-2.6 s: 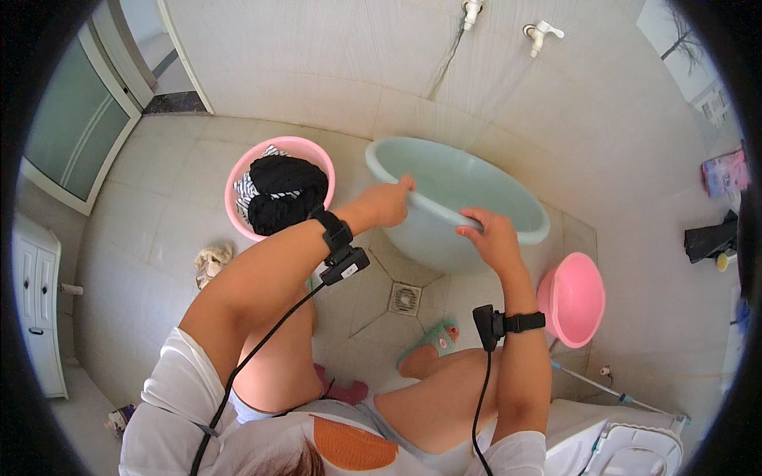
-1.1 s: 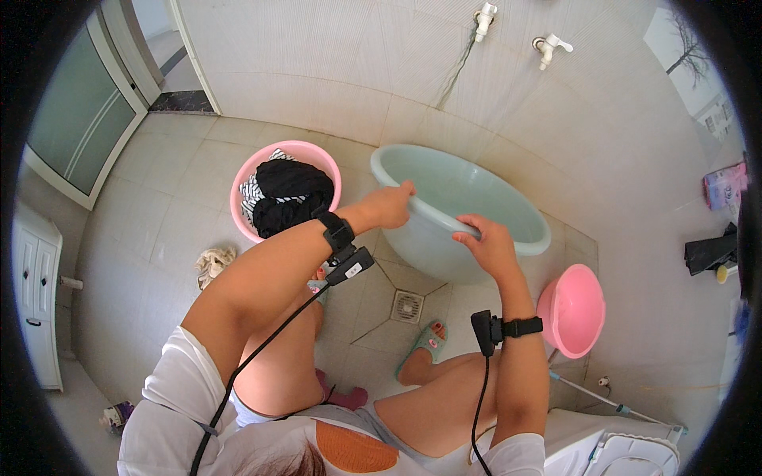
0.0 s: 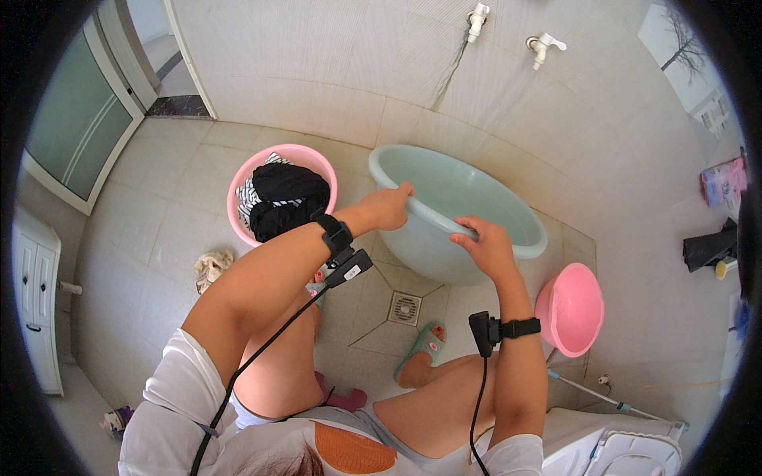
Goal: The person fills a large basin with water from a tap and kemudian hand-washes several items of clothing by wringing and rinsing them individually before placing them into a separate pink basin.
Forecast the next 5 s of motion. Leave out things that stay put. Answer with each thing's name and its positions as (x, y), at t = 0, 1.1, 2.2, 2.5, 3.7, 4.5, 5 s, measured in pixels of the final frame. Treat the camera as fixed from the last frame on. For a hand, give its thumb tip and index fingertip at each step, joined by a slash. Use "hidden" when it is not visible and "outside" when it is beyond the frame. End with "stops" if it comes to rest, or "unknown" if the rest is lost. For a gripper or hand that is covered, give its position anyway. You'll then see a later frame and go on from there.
left hand: (400, 213)/(407, 192) (401, 214)/(408, 194) (401, 213)/(407, 193) (401, 215)/(406, 196) (397, 218)/(403, 201) (399, 235)/(404, 219) (390, 249)/(393, 238)
right hand: (453, 238)/(461, 221) (454, 239)/(461, 224) (452, 240)/(461, 224) (452, 242)/(460, 227) (442, 251)/(455, 240) (445, 264)/(453, 250) (437, 280)/(442, 266)

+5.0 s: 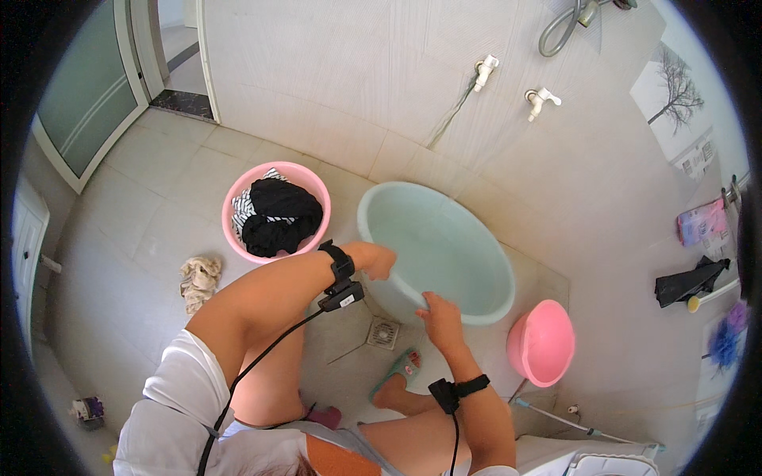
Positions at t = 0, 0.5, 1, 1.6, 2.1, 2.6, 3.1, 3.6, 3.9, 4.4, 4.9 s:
black garment: (282, 217) (282, 217) (282, 217) (282, 217) (282, 217) (282, 217) (290, 221) (314, 151) (421, 144) (421, 277) (397, 286)
left hand: (378, 277)/(382, 267) (379, 293)/(377, 284) (375, 287)/(375, 284) (363, 270)/(360, 268) (266, 213)/(262, 219) (272, 226)/(276, 192) (279, 222)/(272, 213) (277, 114)/(275, 106) (377, 88)/(366, 85) (404, 250)/(412, 239) (338, 202)/(345, 197)
right hand: (420, 310)/(426, 298) (418, 318)/(422, 304) (406, 320)/(412, 311) (401, 332)/(405, 323) (438, 299)/(442, 283) (455, 295)/(459, 281) (443, 295)/(450, 278) (441, 280)/(444, 270) (472, 272)/(477, 263) (501, 277)/(502, 274) (487, 275)/(489, 272)

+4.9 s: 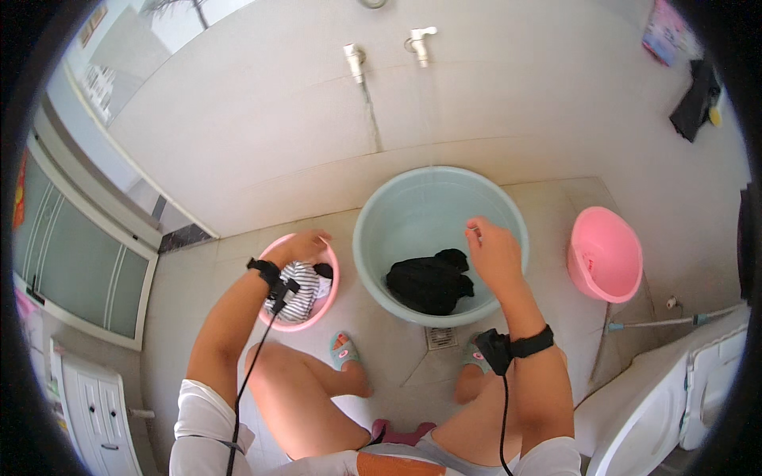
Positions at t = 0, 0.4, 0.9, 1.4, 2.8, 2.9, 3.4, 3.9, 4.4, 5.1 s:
black-and-white striped garment: (298, 290) (298, 290) (288, 282) (262, 233) (428, 242) (429, 247) (424, 275) stops
white garment with black patch: (323, 287) (323, 287) (323, 287) (323, 287) (323, 287) (323, 287) (323, 287) (323, 287) (308, 283) (296, 238)
left hand: (323, 248)/(328, 240) (268, 301)/(262, 295) (300, 303)/(287, 299) (248, 229)/(249, 218) (391, 229)/(400, 221) (393, 238)/(401, 230) (349, 230)/(355, 221) (261, 294)/(261, 285) (304, 307)/(293, 287) (294, 252)/(300, 227)
right hand: (471, 232)/(473, 228) (442, 243)/(444, 238) (420, 253)/(419, 246) (415, 260)/(417, 256) (469, 235)/(467, 222) (469, 242)/(465, 229) (475, 261)/(474, 242) (432, 275)/(424, 248) (432, 279)/(424, 252) (383, 279)/(394, 221)

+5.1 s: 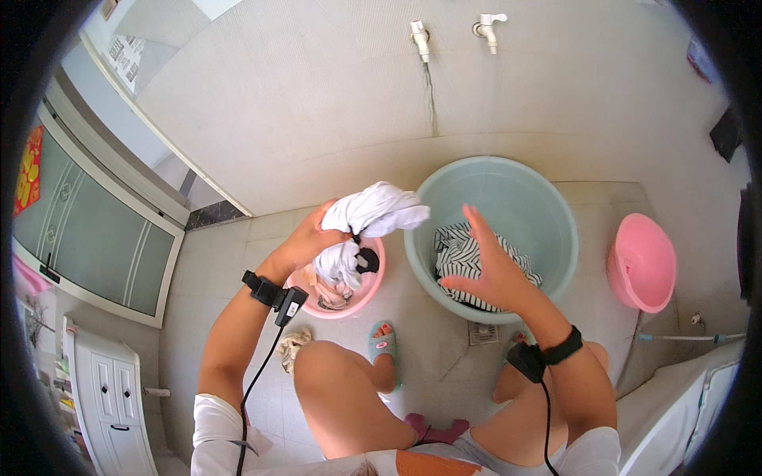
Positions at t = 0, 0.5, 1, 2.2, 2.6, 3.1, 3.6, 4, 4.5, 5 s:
white garment with black patch: (363, 223) (490, 222) (482, 234) (459, 251) (462, 317) (439, 363) (446, 345) (434, 302) (440, 301) (414, 261)
left hand: (349, 236)/(356, 208) (468, 250)/(445, 218) (406, 211)/(442, 218) (427, 238)/(423, 224) (460, 329)/(458, 315) (456, 425)/(466, 419) (442, 384)/(442, 371) (403, 275)/(411, 275) (430, 278)/(454, 293) (390, 234)/(377, 238)
right hand: (451, 272)/(468, 211) (509, 202)/(497, 194) (533, 203)/(514, 194) (527, 215)/(510, 204) (473, 265)/(462, 274) (421, 348)/(429, 354) (438, 308)/(436, 317) (459, 261)/(468, 260) (444, 305)/(462, 300) (481, 235)/(471, 236)

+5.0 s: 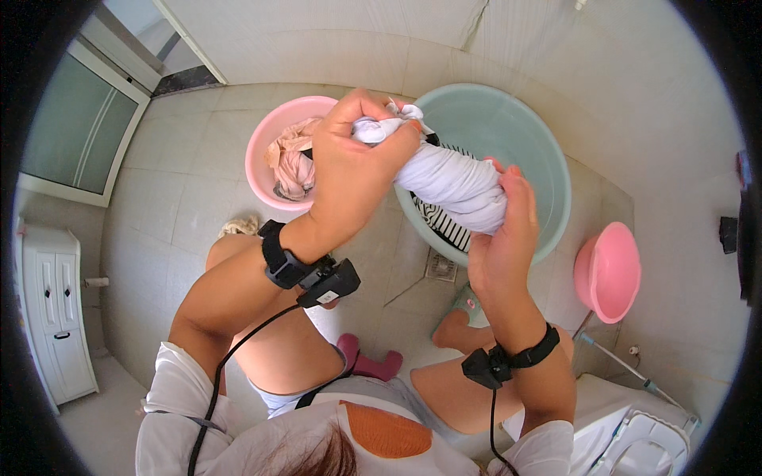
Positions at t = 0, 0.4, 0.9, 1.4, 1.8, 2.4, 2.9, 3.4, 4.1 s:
white garment with black patch: (441, 175) (424, 276) (431, 295) (414, 221) (515, 198) (539, 196) (546, 206) (506, 209) (506, 209)
left hand: (412, 130)/(396, 128) (425, 253)/(417, 257) (427, 327)/(429, 325) (413, 189)/(404, 178) (392, 153)/(392, 150) (383, 151)/(390, 150) (353, 130)/(362, 128) (248, 112)/(255, 113) (301, 181)/(293, 182)
right hand: (517, 175)/(504, 171) (429, 215)/(413, 225) (391, 257)/(378, 266) (447, 230)/(436, 239) (526, 205)/(523, 206) (586, 181)/(588, 196) (584, 182)/(597, 183) (536, 188)/(544, 174) (488, 204)/(499, 183)

